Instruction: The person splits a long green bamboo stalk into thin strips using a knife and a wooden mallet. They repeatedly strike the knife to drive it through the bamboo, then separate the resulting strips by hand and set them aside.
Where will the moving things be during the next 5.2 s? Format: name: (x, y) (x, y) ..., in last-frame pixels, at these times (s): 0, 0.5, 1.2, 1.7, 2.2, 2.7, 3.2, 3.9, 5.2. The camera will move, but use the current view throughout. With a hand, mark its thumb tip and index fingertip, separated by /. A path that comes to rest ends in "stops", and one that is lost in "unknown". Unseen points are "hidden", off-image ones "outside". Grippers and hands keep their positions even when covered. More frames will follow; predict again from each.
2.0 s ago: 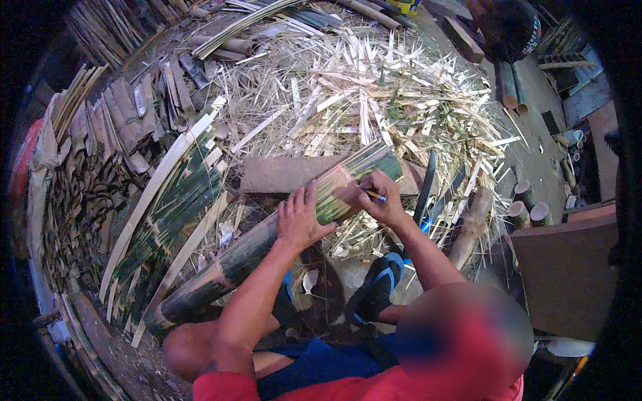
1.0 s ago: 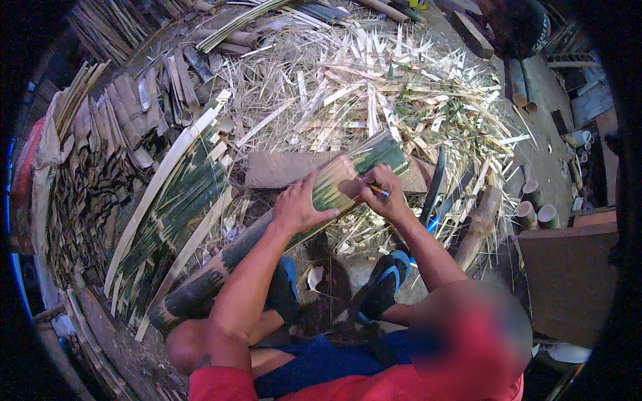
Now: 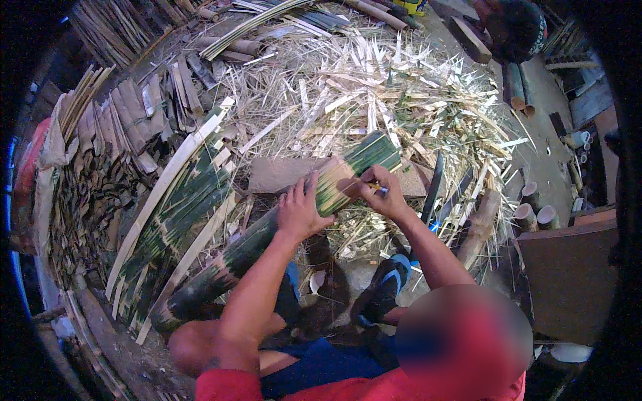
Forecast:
yellow pencil: (377, 187) (373, 186) (368, 179) (367, 173) (366, 173) (380, 169) (377, 188) (376, 190) (374, 195)
left hand: (330, 218)/(312, 171) (330, 220)/(311, 172) (320, 208)/(309, 161) (321, 206)/(309, 160) (319, 205)/(309, 161) (324, 222)/(312, 171) (327, 231)/(319, 178) stops
right hand: (361, 187)/(366, 182) (359, 184)/(366, 182) (353, 179)/(358, 175) (349, 174)/(356, 171) (350, 174)/(357, 171) (363, 168)/(367, 165) (363, 190)/(370, 184) (362, 191)/(371, 185) (358, 193)/(360, 188)

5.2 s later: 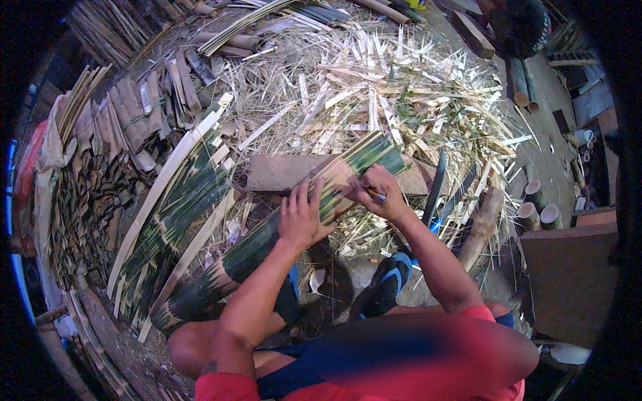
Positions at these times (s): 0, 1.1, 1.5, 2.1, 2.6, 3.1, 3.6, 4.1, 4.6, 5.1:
long green bamboo stalk: (271, 233) (265, 229) (265, 229) (264, 230) (265, 230) (279, 236) (313, 231) (313, 231) (283, 230) (303, 177)
yellow pencil: (375, 193) (372, 189) (372, 188) (371, 188) (371, 184) (404, 187) hidden hidden hidden hidden
pointed machete with blue handle: (435, 188) (435, 188) (435, 188) (435, 188) (435, 188) (435, 188) (435, 188) (442, 211) (349, 223) (389, 184)
left hand: (331, 227)/(320, 177) (324, 218)/(310, 169) (324, 218)/(310, 168) (325, 218)/(312, 168) (325, 218)/(311, 168) (335, 226)/(326, 183) (381, 261)/(391, 239) (366, 253)/(372, 230) (264, 270)/(254, 222) (293, 223)/(267, 184)
right hand: (358, 192)/(360, 186) (355, 189)/(358, 183) (357, 188)/(361, 182) (354, 189)/(360, 184) (357, 186)/(363, 181) (393, 196)/(395, 198) (420, 265)/(427, 265) (410, 230)/(416, 229) (327, 219)/(332, 236) (354, 177)/(347, 196)

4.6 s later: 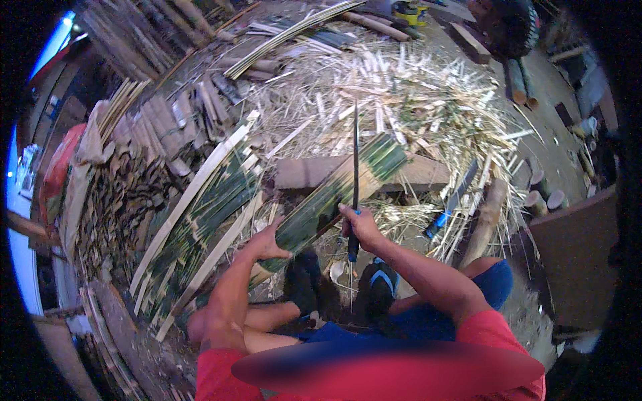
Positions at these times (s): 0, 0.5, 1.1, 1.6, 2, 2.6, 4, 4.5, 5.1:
long green bamboo stalk: (306, 221) (328, 180) (343, 169) (391, 146) stops
pointed machete with blue handle: (355, 185) (381, 153) (393, 157) (450, 198) (421, 197) (305, 180) (191, 247) (170, 281) (127, 258)
wooden club mallet: (487, 221) (487, 221) (487, 221) (489, 217) (476, 213) (433, 148) (337, 156) (273, 224) (236, 264)
left hand: (288, 257)/(280, 215) (314, 215)/(292, 181) (350, 205)/(343, 187) (408, 230)/(403, 214) (380, 224)/(375, 207) (272, 203)/(268, 184) (150, 221)/(159, 226) (147, 248)/(153, 255) (141, 239)/(139, 238)
right hand: (343, 204)/(347, 219) (361, 163)/(358, 181) (373, 163)/(367, 178) (470, 222)/(489, 230) (465, 212)/(469, 226) (425, 178)/(429, 170) (341, 177)/(347, 172) (261, 250)/(272, 235) (249, 286)/(257, 250)

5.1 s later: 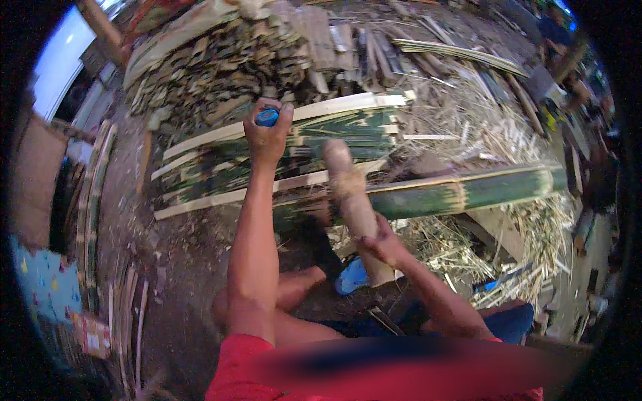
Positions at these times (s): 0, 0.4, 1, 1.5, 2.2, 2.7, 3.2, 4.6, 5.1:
long green bamboo stalk: (401, 200) (401, 200) (401, 200) (401, 200) (401, 200) (401, 200) (495, 205) (450, 183) (498, 162)
pointed machete with blue handle: (267, 118) hidden (559, 294) (537, 292) (513, 302) stops
square-tipped machete with blue handle: (504, 278) (504, 278) (504, 278) (504, 278) (513, 277) (509, 287) (517, 279) (476, 231) (487, 226)
wooden club mallet: (356, 211) (547, 222) (518, 312) (514, 305) stops
left hand: (286, 113)/(281, 110) (522, 235)/(542, 244) (483, 308)/(488, 316) (471, 315)/(471, 314) (458, 292)/(461, 289) (450, 283)/(452, 278) (429, 209)/(430, 185) (406, 212)/(412, 175) (437, 182)/(442, 140)
right hand: (357, 240)/(374, 210) (530, 230)/(539, 231) (505, 314)/(512, 319) (492, 296)/(499, 293) (485, 277)/(494, 282) (490, 284)/(494, 285) (504, 283)/(502, 284) (457, 250)/(455, 249) (461, 254)/(467, 242)

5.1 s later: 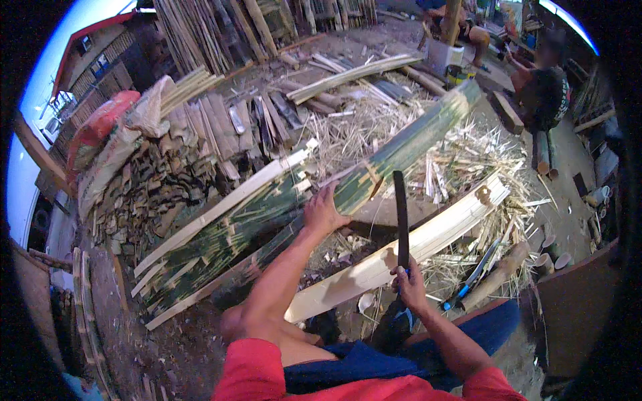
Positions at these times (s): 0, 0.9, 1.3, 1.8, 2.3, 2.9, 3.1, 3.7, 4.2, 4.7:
long green bamboo stalk: (351, 190) (332, 66) (339, 75) (334, 81) (343, 68) (340, 72) (340, 72) (332, 75) (336, 68) (345, 81)
square-tipped machete with blue handle: (403, 236) (385, 234) (387, 231) (380, 237) (388, 261) (430, 240) (433, 237) (408, 218) (411, 254) (405, 250)
left hand: (347, 218)/(334, 180) (323, 110)/(307, 96) (324, 101)/(304, 84) (326, 108)/(311, 95) (332, 106)/(317, 86) (333, 95)/(326, 96) (328, 92)/(323, 92) (326, 91)/(321, 94) (333, 88)/(326, 84) (342, 101)/(334, 94)
right hand: (397, 270)/(400, 255) (391, 274)/(398, 254) (394, 269)/(400, 263) (385, 269)/(388, 260) (385, 283)/(389, 270) (425, 245)/(432, 238) (426, 242)/(434, 236) (425, 248)/(434, 245) (416, 270)/(424, 268) (420, 274)/(431, 272)

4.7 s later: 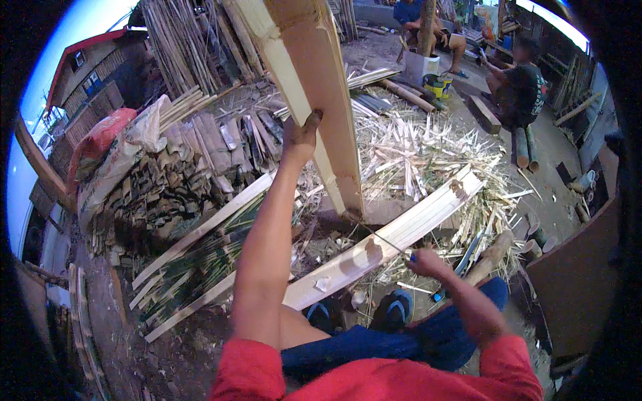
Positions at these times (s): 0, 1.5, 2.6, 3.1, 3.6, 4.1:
long green bamboo stalk: (321, 95) (261, 264) (298, 250) (320, 234) (288, 233) (280, 236)
square-tipped machete with blue handle: (389, 244) (429, 260) stops
thin pale bamboo strip: hidden hidden hidden hidden (357, 236) (343, 240)
left hand: (322, 113)/(315, 108) (80, 279)/(67, 263) (327, 250)/(323, 242) (304, 213)/(295, 227) (341, 224)/(332, 186) (314, 227)/(310, 187)
right hand: (406, 265)/(416, 263) (394, 246)/(412, 236) (355, 245)/(357, 247) (401, 196)/(379, 194) (386, 202)/(379, 215) (382, 208)/(375, 209)

